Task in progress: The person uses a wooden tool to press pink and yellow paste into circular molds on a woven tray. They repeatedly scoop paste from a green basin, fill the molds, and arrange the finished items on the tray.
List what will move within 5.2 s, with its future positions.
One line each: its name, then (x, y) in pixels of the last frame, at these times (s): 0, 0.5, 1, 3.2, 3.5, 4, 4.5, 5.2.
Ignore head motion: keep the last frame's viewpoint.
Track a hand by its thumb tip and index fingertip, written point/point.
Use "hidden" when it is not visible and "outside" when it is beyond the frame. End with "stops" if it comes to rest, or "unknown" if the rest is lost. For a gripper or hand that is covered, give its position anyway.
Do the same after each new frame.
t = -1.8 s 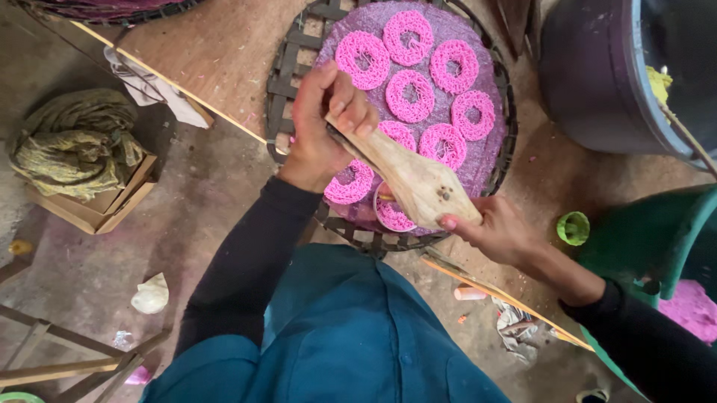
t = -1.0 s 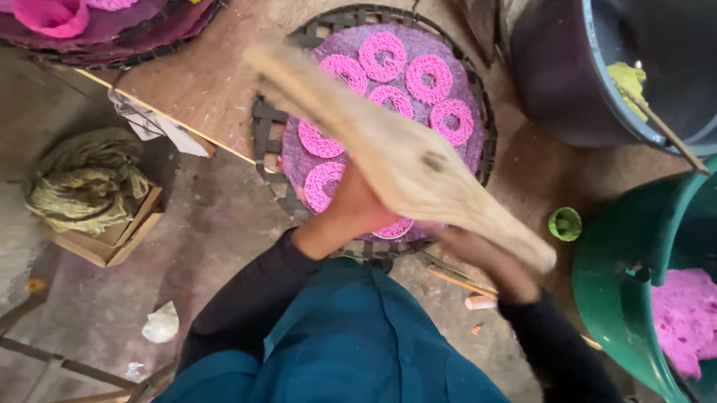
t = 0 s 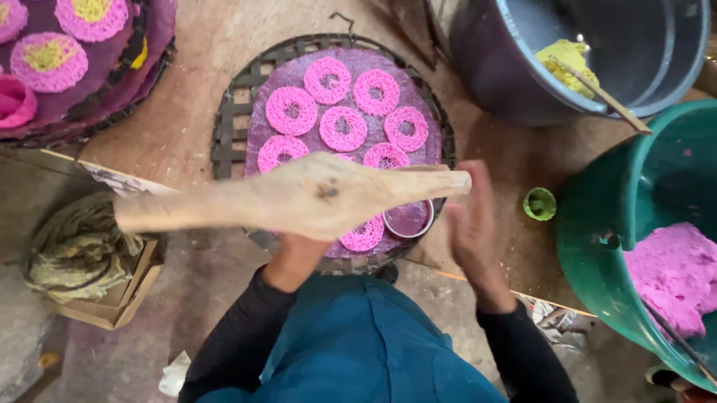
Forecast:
light wooden press plunger with white piston: (319, 195) (521, 221) (673, 336) (655, 35) (712, 58) (692, 69) (540, 11) (524, 21)
light wooden press barrel with brass nozzle: (358, 170) (433, 248) (480, 266) (613, 173) (695, 185) (697, 206) (559, 107) (554, 91)
dark pink-stained spatula: (678, 339) (678, 339) hidden outside outside outside outside (618, 269)
left hand: (349, 209)/(334, 167) (446, 250)/(462, 215) (502, 294)/(504, 268) (617, 129)/(620, 101) (688, 140)/(706, 114) (700, 145)/outside (597, 87)/(538, 75) (580, 77)/(558, 64)
right hand: (434, 210)/(463, 164) (587, 106)/(554, 79) outside outside outside outside/(689, 232) (681, 270)/(701, 218) (573, 270)/(575, 249)

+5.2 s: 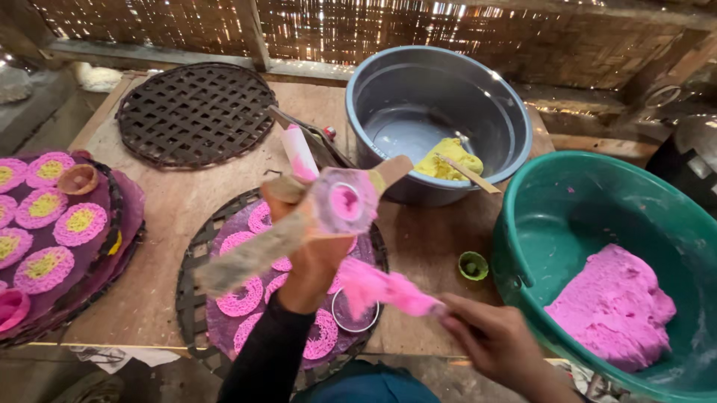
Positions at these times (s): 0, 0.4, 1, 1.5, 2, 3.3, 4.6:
light wooden press plunger with white piston: (303, 174) (357, 250) (453, 285) (339, 309) (342, 285) (311, 290) (268, 309)
light wooden press barrel with brass nozzle: (342, 204) (249, 227) (299, 263) (316, 328) (289, 311) (282, 302) (250, 325)
dark pink-stained spatula: (439, 310) (608, 346) (632, 348) stops
left hand: (345, 195)/(342, 187) (334, 201)/(337, 191) (335, 259)/(322, 241) (360, 356)/(350, 328) (282, 336)/(265, 322) (167, 266)/(178, 213) (207, 272)/(218, 271)
right hand: (454, 320)/(449, 302) (602, 329)/(610, 303) (502, 290)/(458, 235) (371, 382)/(394, 271) (376, 374)/(341, 342) (379, 337)/(367, 312) (359, 314)/(380, 311)

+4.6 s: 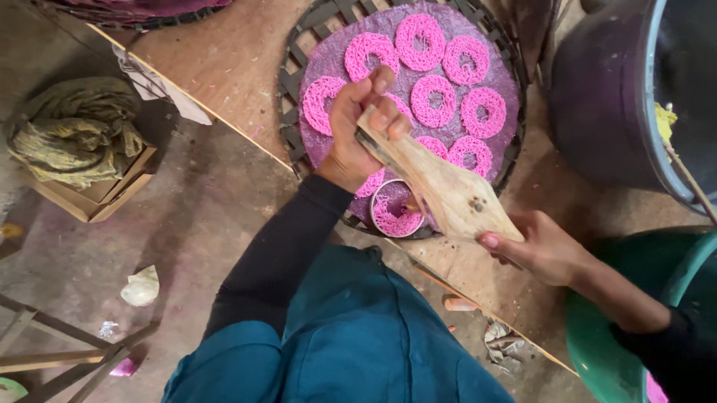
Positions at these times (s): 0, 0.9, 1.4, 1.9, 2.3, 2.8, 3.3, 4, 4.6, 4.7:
light wooden press plunger with white piston: (457, 197) (498, 188) (298, 114) (286, 82) outside outside outside stops
light wooden press barrel with brass nozzle: (412, 193) (455, 183) (282, 156) (262, 104) outside outside outside stops
dark wooden press plunger with white piston: outside outside outside outside outside outside outside (539, 134) outside outside
dark wooden press barrel with red nozzle: outside outside outside outside outside outside (533, 13) (469, 118) (444, 157) (472, 183)
metal ring mold: (398, 208) (398, 208) (383, 203) (435, 188) (513, 237) stops
left hand: (368, 81)/(377, 89) (440, 181)/(461, 144) (297, 118)/(308, 86) (336, 109)/(305, 45) outside outside outside (487, 115)/(486, 89) (435, 199)/(497, 146) (476, 230)/(546, 182)
right hand: (482, 240)/(489, 245) (517, 248)/(502, 243) (398, 238)/(393, 192) (444, 228)/(499, 153) (535, 179)/(577, 153) (529, 15)/(569, 1) (585, 14)/outside (564, 35)/(578, 24) outside outside

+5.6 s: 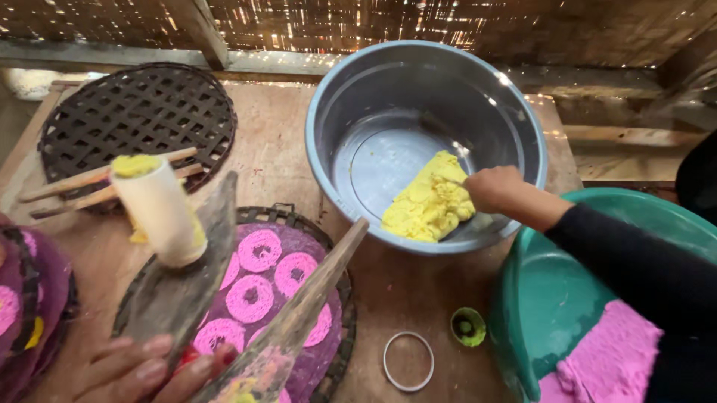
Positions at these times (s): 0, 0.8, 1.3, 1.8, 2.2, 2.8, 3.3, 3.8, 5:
dark wooden press plunger with white piston: (179, 257) (187, 238) (183, 252) (182, 256) (145, 278) (83, 292) (117, 251) outside outside
dark wooden press barrel with red nozzle: (263, 364) (261, 321) (235, 350) (217, 338) (176, 372) outside (30, 377) outside outside
long wooden spatula: hidden (513, 155) (481, 187) (516, 253) (434, 303) (357, 267) (469, 187) (494, 197) (494, 197)
left hand: (168, 376)/(195, 363) (197, 340)/(220, 313) (202, 356)/(217, 302) (239, 286)/(224, 278) (231, 286)/(198, 283) (153, 297)/(129, 305) (168, 302)/(142, 300) outside outside
right hand: (475, 198)/(472, 196) (475, 166)/(471, 168) (438, 203)/(434, 203) (443, 291)/(437, 270) (313, 354)/(311, 332) (295, 344)/(301, 320) (447, 239)/(449, 228) outside outside

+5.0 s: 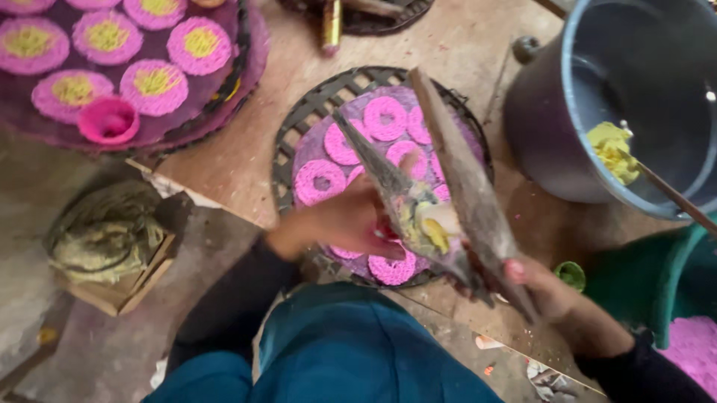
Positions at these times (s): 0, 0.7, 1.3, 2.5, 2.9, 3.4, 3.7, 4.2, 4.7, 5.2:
dark wooden press plunger with white piston: (470, 196) (390, 210) (405, 211) (480, 197) (464, 190) (402, 163) (390, 159) (329, 141) (315, 132) (351, 93)
dark wooden press barrel with red nozzle: (417, 222) (365, 234) (377, 228) (454, 218) (444, 208) (383, 184) (377, 182) (319, 168) (309, 159) (345, 118)
left hand: (407, 252)/(424, 174) (280, 139)/(304, 154) (292, 122)/(311, 151) (407, 101)/(419, 126) (392, 103)/(400, 129) (300, 80)/(320, 104) (284, 88)/(301, 112) (188, 71)/(221, 95) (179, 71)/(211, 94) (235, 6)/(256, 38)
right hand: (514, 263)/(454, 247) (444, 236)/(430, 257) (456, 240)/(443, 239) (517, 219)/(495, 247) (498, 211)/(489, 237) (441, 175)/(437, 198) (427, 172)/(436, 196) (377, 150)/(385, 171) (362, 142)/(384, 164) (393, 100)/(394, 135)

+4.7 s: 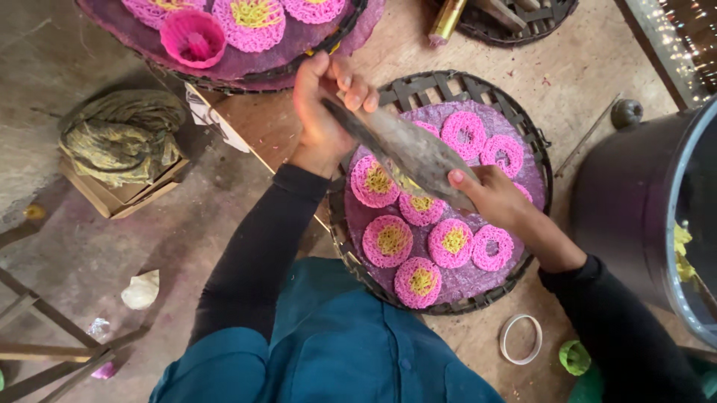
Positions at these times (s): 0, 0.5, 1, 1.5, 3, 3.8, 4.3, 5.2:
dark wooden press plunger with white piston: (414, 151) (464, 124) (481, 103) (519, 104) outside (646, 176) outside outside
dark wooden press barrel with red nozzle: (397, 176) (447, 146) (459, 126) (498, 125) (552, 305) (525, 262) (664, 271) outside
long wooden spatula: (704, 293) (704, 293) (704, 293) (704, 293) (704, 293) (704, 293) outside outside
left hand: (315, 47)/(335, 81) outside/(402, 37) outside/(426, 17) outside/(484, 20) (536, 322)/(538, 297) (554, 223)/(564, 221) (681, 207)/(668, 186) outside
right hand: (451, 175)/(456, 199) (497, 143)/(477, 174) (506, 132)/(502, 159) (541, 133)/(536, 172) outside outside outside outside

